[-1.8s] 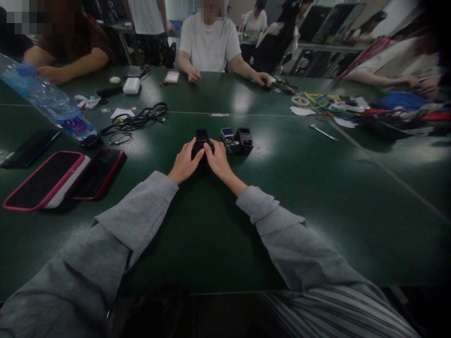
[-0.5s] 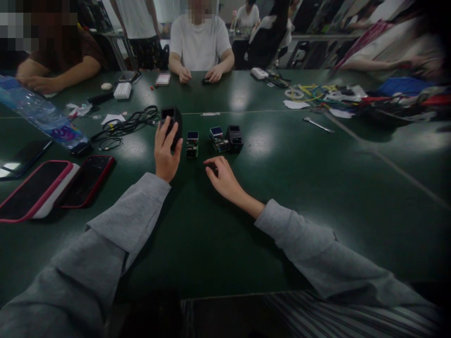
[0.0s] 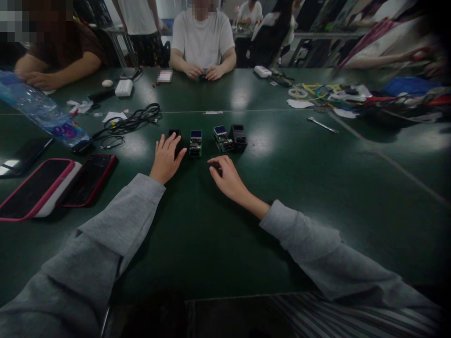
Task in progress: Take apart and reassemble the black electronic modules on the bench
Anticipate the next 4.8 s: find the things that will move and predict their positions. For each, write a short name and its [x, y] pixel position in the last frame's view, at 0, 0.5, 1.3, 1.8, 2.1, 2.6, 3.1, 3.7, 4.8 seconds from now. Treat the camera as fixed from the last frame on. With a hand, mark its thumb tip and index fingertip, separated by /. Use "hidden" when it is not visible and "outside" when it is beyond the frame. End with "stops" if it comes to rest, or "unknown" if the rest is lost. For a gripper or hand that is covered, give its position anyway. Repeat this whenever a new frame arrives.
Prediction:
left hand: [186, 149]/[182, 137] [197, 163]/[206, 155] [198, 163]/[205, 151] [193, 156]/[190, 142] [188, 160]/[191, 138] [183, 156]/[190, 138] [181, 155]/[187, 139] [183, 155]/[192, 141] [185, 157]/[193, 142]
right hand: [212, 168]/[208, 163] [225, 158]/[224, 141] [219, 159]/[218, 140] [233, 153]/[234, 136] [232, 153]/[234, 137] [232, 154]/[234, 137] [231, 154]/[235, 138] [229, 157]/[230, 137] [226, 158]/[230, 138]

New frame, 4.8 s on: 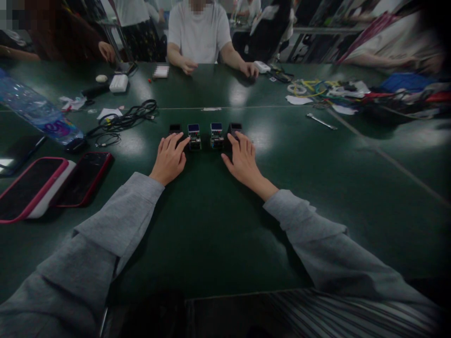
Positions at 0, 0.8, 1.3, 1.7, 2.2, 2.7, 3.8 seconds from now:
left hand: [183, 154]/[191, 139] [192, 164]/[200, 167] [199, 169]/[206, 165] stops
right hand: [225, 155]/[228, 135] [226, 158]/[216, 156] [210, 170]/[207, 164] [230, 150]/[221, 144] [237, 143]/[237, 135] [238, 140]/[245, 136] [232, 143]/[242, 130]

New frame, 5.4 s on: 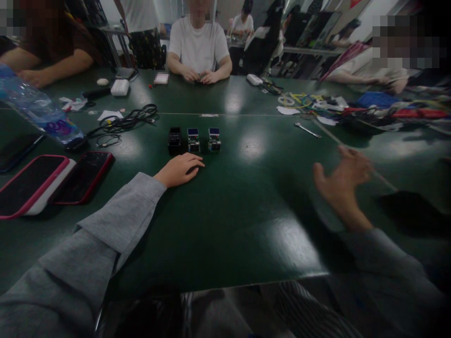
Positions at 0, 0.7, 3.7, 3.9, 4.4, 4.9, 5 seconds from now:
black module with green underside: hidden hidden hidden [236, 178] [198, 189] stops
right hand: [319, 168]/[336, 141] [219, 145]/[215, 142] unknown

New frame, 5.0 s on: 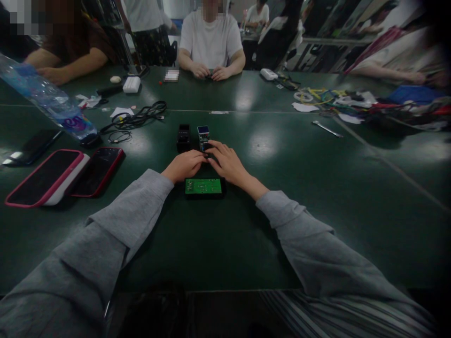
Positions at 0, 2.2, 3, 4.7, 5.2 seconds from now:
black module casing: [184, 137] [184, 137] [202, 140] hidden hidden
left hand: [200, 163]/[207, 163] [201, 163]/[208, 163] [201, 153]/[203, 140] [208, 164]/[210, 166] [209, 165]/[210, 166]
right hand: [209, 160]/[205, 153] [334, 165]/[348, 142] [230, 152]/[231, 134] unknown

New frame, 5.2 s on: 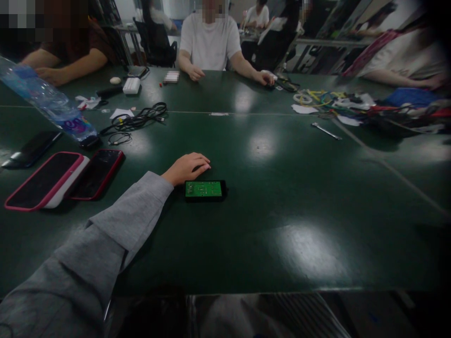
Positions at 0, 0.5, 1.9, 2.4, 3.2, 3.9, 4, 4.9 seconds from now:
black module with green underside: [205, 191] [205, 191] [205, 191] [205, 191] [237, 146] [236, 148] [239, 148] [237, 143]
black cased module with display: hidden hidden [205, 145] [198, 141] [192, 140] stops
left hand: [209, 168]/[210, 168] [207, 163]/[210, 161] [207, 165]/[215, 151] [201, 158]/[206, 147] [195, 155]/[199, 145] stops

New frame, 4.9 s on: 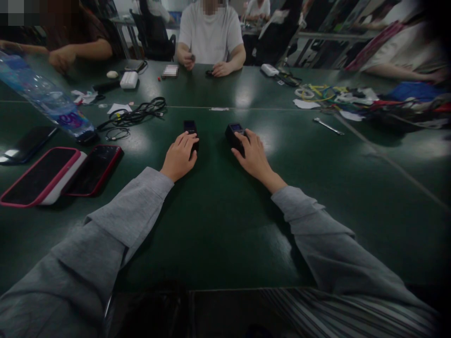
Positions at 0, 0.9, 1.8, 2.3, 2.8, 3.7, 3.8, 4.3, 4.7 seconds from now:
black module with green underside: [237, 138] [232, 141] [231, 141] [231, 140] [231, 140] [227, 141] [227, 141] [226, 141] [221, 139]
left hand: [195, 152]/[200, 140] [205, 162]/[212, 153] [201, 155]/[206, 144] [199, 151]/[204, 146] [196, 150]/[195, 134] [199, 152]/[204, 135] [199, 152]/[204, 135] [199, 152]/[203, 135] [203, 152]/[205, 134]
right hand: [234, 150]/[235, 133] [234, 154]/[233, 136] [230, 153]/[232, 134] [230, 152]/[235, 134] [232, 151]/[234, 134] [228, 156]/[227, 136] [228, 156]/[227, 136] [228, 156]/[227, 136] [218, 153]/[220, 135]

